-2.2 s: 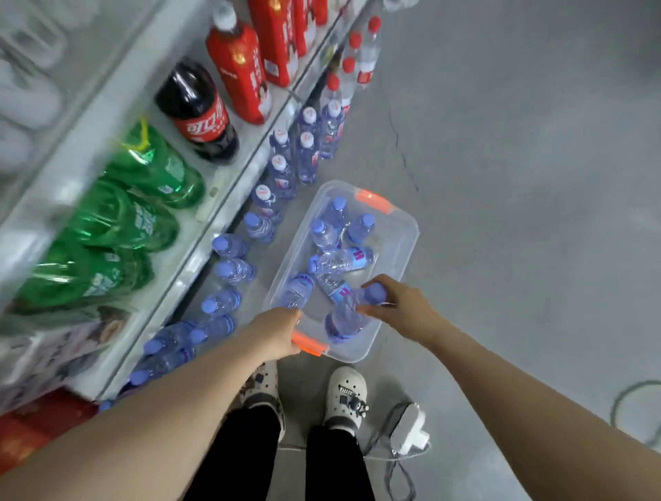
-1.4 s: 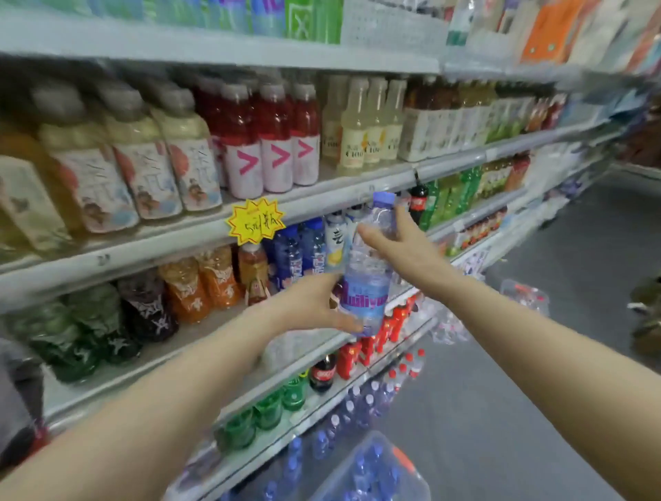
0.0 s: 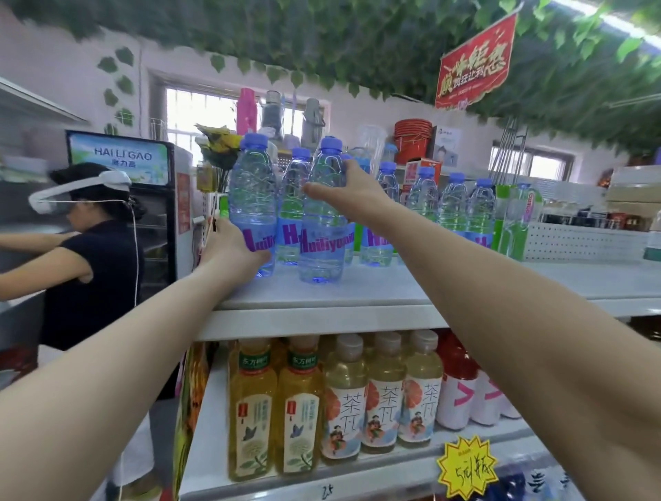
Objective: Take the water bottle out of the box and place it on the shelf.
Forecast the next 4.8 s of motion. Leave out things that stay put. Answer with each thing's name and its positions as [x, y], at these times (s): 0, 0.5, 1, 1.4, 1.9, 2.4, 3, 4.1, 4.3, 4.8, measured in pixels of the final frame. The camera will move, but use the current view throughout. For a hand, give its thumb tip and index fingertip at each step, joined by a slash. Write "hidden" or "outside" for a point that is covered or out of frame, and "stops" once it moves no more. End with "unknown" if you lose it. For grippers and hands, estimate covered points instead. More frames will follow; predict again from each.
blue-capped water bottle: [324, 212] [314, 210] [307, 211] stops
left hand: [270, 251]/[235, 229] [274, 257]/[239, 232] [277, 261]/[242, 232] [273, 261]/[233, 227] [388, 257]/[388, 214] [660, 471]/[660, 433] outside outside outside outside
right hand: [300, 185]/[340, 159] [295, 180]/[330, 155] [286, 177]/[324, 146] [293, 178]/[327, 151] [437, 258]/[439, 224] outside outside outside outside outside

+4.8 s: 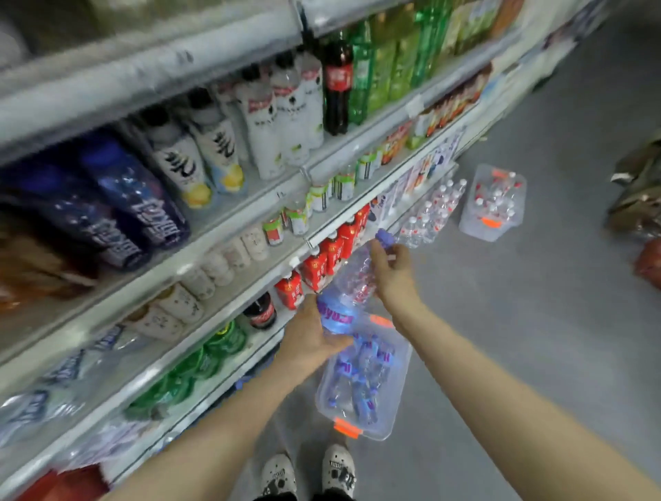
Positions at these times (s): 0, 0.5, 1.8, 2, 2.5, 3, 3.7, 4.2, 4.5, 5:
blue-capped water bottle: [351, 286] [161, 82] hidden hidden hidden hidden hidden hidden hidden hidden
left hand: [356, 343]/[331, 304] [151, 195]/[143, 165] unknown
right hand: [367, 243]/[377, 252] outside unknown

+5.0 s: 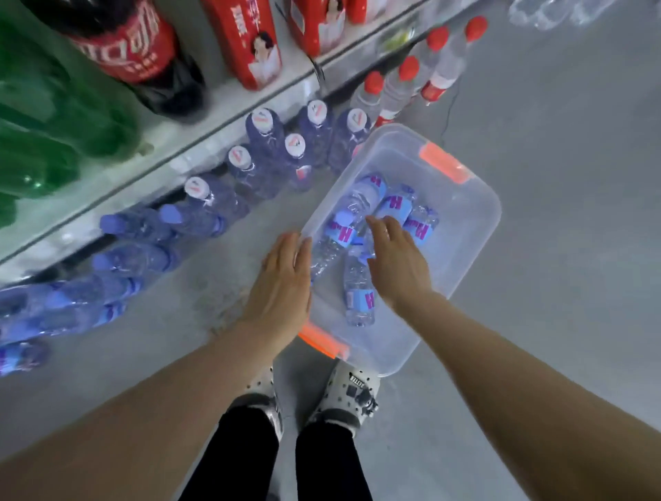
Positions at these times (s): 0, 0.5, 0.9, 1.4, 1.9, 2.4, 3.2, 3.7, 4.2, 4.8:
blue-capped water bottle: [360, 200] [357, 198] [405, 194] hidden hidden hidden hidden hidden hidden hidden
left hand: [303, 297]/[305, 247] [304, 281]/[307, 240] [322, 285]/[307, 214] unknown
right hand: [381, 260]/[371, 219] [358, 234]/[346, 202] [427, 187]/[433, 168] unknown

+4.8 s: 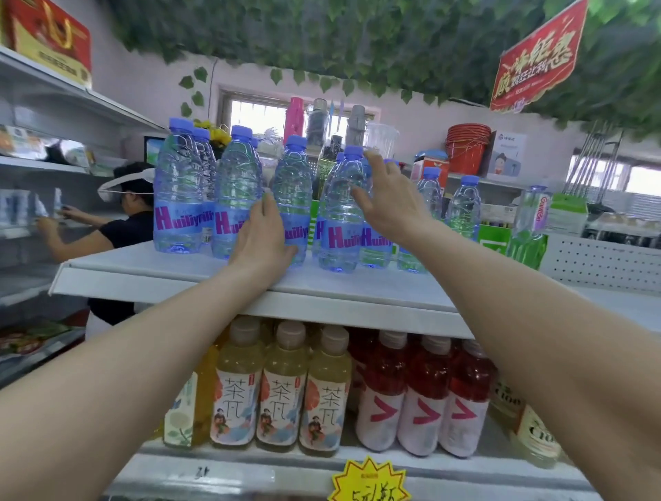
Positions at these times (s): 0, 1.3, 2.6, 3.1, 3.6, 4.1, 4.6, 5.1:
blue-capped water bottle: hidden hidden outside outside outside [631, 375] [429, 214] [397, 217]
left hand: [298, 245]/[267, 193] outside outside outside outside [469, 397]/[458, 362] [343, 261]/[322, 231] [357, 255]/[317, 216]
right hand: [351, 186]/[366, 151] outside outside outside outside [604, 293]/[585, 253] [422, 163]/[448, 155] [389, 177]/[416, 163]

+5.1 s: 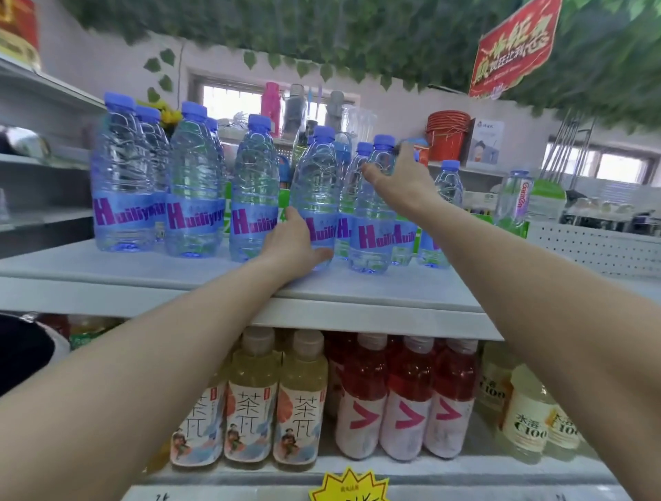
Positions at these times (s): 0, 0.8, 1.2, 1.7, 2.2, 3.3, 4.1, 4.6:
left hand: [332, 248]/[287, 206] [332, 249]/[286, 191] [345, 244]/[321, 194] outside/[614, 447] outside outside outside outside
right hand: [365, 162]/[394, 146] [361, 163]/[388, 129] [447, 232]/[453, 202] outside outside outside outside outside

